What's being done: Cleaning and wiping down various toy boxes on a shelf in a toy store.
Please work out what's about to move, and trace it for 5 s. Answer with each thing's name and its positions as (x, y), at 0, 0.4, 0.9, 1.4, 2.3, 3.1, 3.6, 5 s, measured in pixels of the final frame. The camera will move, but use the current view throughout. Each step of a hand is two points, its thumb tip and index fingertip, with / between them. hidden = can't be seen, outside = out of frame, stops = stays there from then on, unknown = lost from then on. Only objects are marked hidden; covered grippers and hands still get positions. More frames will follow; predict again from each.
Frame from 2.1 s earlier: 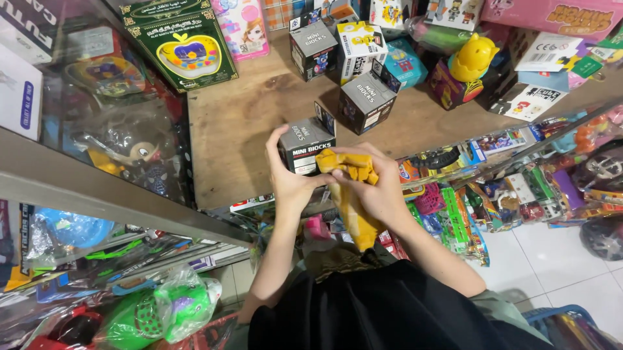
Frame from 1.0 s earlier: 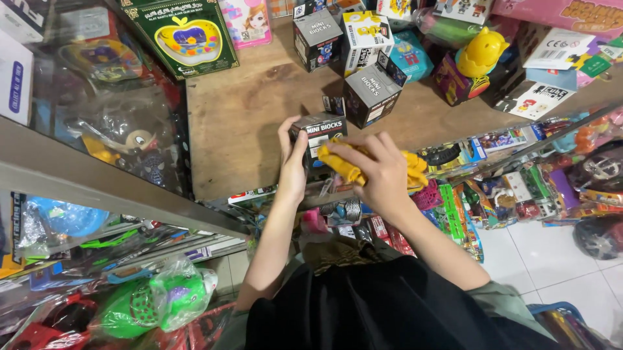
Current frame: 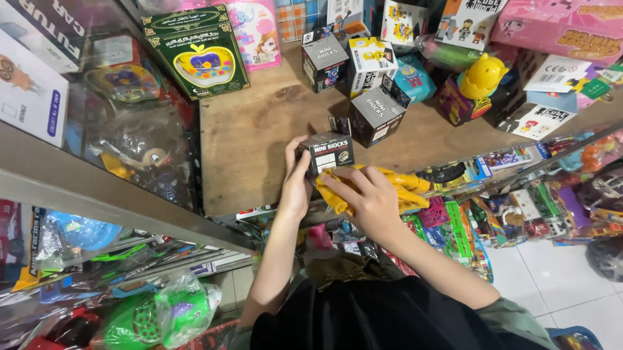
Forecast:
yellow cloth: (365, 189) (369, 184) (371, 189) (376, 186) (369, 189) (373, 198) (372, 190) (375, 170)
gray and black Mini Blocks box: (328, 156) (324, 156) (328, 157) (327, 157) (329, 161) (333, 159) (311, 150) (327, 162)
left hand: (308, 150)/(305, 135) (319, 153)/(305, 136) (319, 152)/(306, 135) (321, 155)/(307, 136) (320, 157)/(308, 139) (328, 156)/(313, 140) (288, 148)/(287, 151) (302, 158)/(321, 153)
right hand: (337, 188)/(323, 178) (356, 183)/(332, 166) (355, 191)/(334, 172) (363, 185)/(342, 165) (343, 192)/(333, 177) (343, 198)/(330, 192) (365, 187)/(360, 174) (370, 159)/(368, 147)

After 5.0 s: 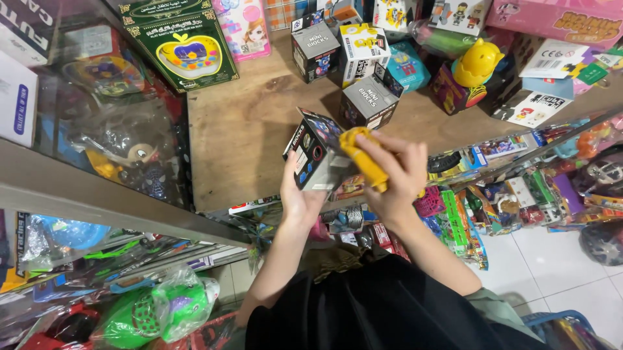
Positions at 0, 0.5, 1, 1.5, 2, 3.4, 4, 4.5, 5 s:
yellow cloth: (366, 160) (382, 154) (381, 150) (367, 177) (369, 163) (357, 173) (373, 168) (363, 163) (372, 158)
gray and black Mini Blocks box: (318, 153) (331, 169) (333, 181) (316, 173) (321, 157) (308, 169) (324, 155) (311, 165) (299, 151)
left hand: (292, 149)/(312, 144) (309, 163)/(307, 144) (318, 174)/(319, 148) (290, 163)/(299, 138) (283, 153)/(295, 142) (295, 184)/(300, 158) (298, 166)/(298, 137) (295, 181)/(299, 161) (267, 164)/(291, 141)
right hand: (360, 149)/(358, 137) (365, 147)/(368, 125) (361, 144)/(367, 125) (353, 168)/(352, 152) (354, 153)/(361, 135) (345, 162)/(344, 149) (364, 149)/(373, 129) (351, 151)/(360, 133) (368, 147)/(368, 127)

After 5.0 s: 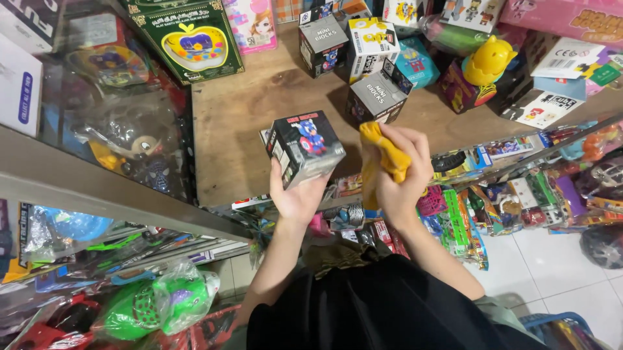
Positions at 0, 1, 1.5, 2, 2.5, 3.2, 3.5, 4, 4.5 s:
yellow cloth: (382, 157) (342, 189) (331, 201) (274, 142) (265, 136) (294, 113) (297, 106) (290, 107) (288, 105)
gray and black Mini Blocks box: (306, 148) (298, 134) (282, 146) (218, 88) (203, 78) (249, 39) (253, 37) (246, 33) (242, 30)
left hand: (273, 160)/(298, 137) (274, 135)/(270, 122) (262, 153)/(259, 139) (207, 97)/(202, 90) (198, 95)/(191, 87) (247, 78)/(246, 63) (254, 71)/(252, 66) (244, 58)/(234, 55) (244, 56)/(234, 52)
right hand: (377, 146)/(378, 126) (327, 179)/(329, 131) (309, 195)/(306, 145) (245, 125)/(247, 82) (234, 119)/(239, 86) (267, 88)/(274, 62) (276, 77)/(289, 50) (266, 83)/(277, 51) (259, 82)/(271, 45)

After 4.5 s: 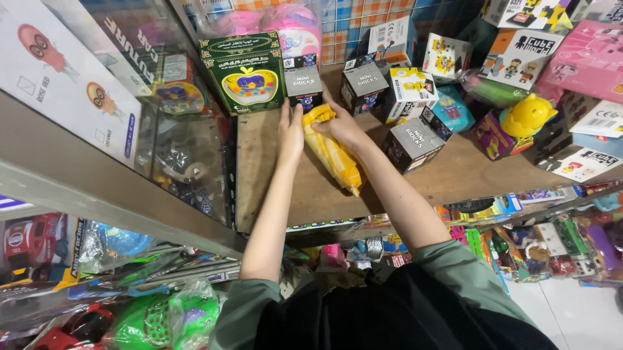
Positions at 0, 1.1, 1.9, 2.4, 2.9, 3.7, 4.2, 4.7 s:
yellow cloth: (332, 149) (485, 208) (447, 223) (429, 222) (428, 215) (425, 203) (419, 198) (424, 234)
gray and black Mini Blocks box: (303, 84) (329, 103) stops
gray and black Mini Blocks box: (415, 143) (403, 154) (371, 179) (360, 181) (356, 178) (355, 187) (348, 186) (353, 174)
left hand: (299, 104)/(288, 98) (434, 175)/(394, 143) (403, 207)/(357, 153) (388, 207)/(351, 162) (372, 193)/(355, 174) (362, 193)/(360, 182) (350, 188)/(355, 180) (382, 196)/(338, 164)
right hand: (309, 126)/(322, 94) (482, 195)/(509, 181) (440, 211)/(456, 191) (412, 220)/(426, 202) (400, 219)/(417, 199) (412, 194)/(414, 189) (404, 192)/(407, 183) (401, 231)/(404, 208)

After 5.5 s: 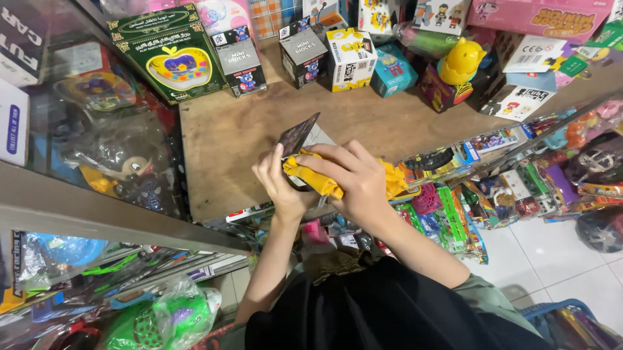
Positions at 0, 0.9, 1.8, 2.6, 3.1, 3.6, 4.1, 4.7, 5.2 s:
yellow cloth: (331, 177) (348, 172) (359, 155) (347, 164) (354, 171) (371, 140) (348, 182) (354, 158) (348, 186)
gray and black Mini Blocks box: (307, 156) (308, 169) (317, 163) (320, 171) (316, 168) (307, 164) (292, 161) (297, 165) (294, 149)
left hand: (315, 164)/(280, 142) (322, 176)/(285, 149) (325, 173)/(295, 145) (340, 193)/(308, 144) (330, 189)/(301, 138) (331, 193)/(281, 141) (284, 185)/(280, 166) (295, 188)/(280, 164) (261, 171)/(270, 145)
right hand: (313, 170)/(299, 161) (330, 165)/(318, 153) (340, 143)/(335, 130) (324, 160)/(315, 157) (335, 170)/(332, 159) (359, 128)/(359, 122) (328, 186)/(328, 174) (337, 156)/(341, 146) (332, 183)/(328, 176)

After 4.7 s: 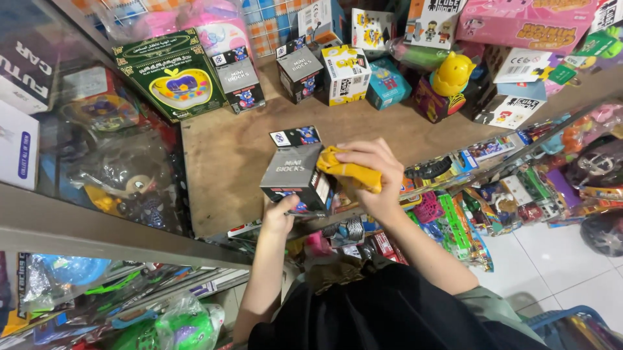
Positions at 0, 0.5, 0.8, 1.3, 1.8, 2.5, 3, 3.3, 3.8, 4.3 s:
yellow cloth: (349, 169) (344, 196) (341, 189) (344, 176) (336, 179) (343, 158) (356, 163) (333, 197) (345, 180) (356, 158)
gray and black Mini Blocks box: (297, 177) (292, 162) (296, 166) (297, 170) (293, 169) (299, 174) (296, 167) (304, 152) (304, 160) (298, 162)
left hand: (295, 200)/(280, 176) (260, 184)/(269, 158) (303, 193)/(281, 165) (308, 196)/(285, 167) (302, 193)/(281, 167) (308, 196)/(287, 170) (262, 169)/(285, 156) (274, 168)/(300, 151) (274, 169)/(309, 155) (288, 170)/(291, 158)
right hand: (333, 168)/(336, 157) (328, 194)/(324, 187) (329, 183)/(326, 176) (334, 166)/(335, 159) (323, 172)/(323, 164) (329, 150)/(331, 142) (338, 151)/(343, 144) (319, 211)/(304, 209) (330, 180)/(327, 170) (346, 148)/(347, 141)

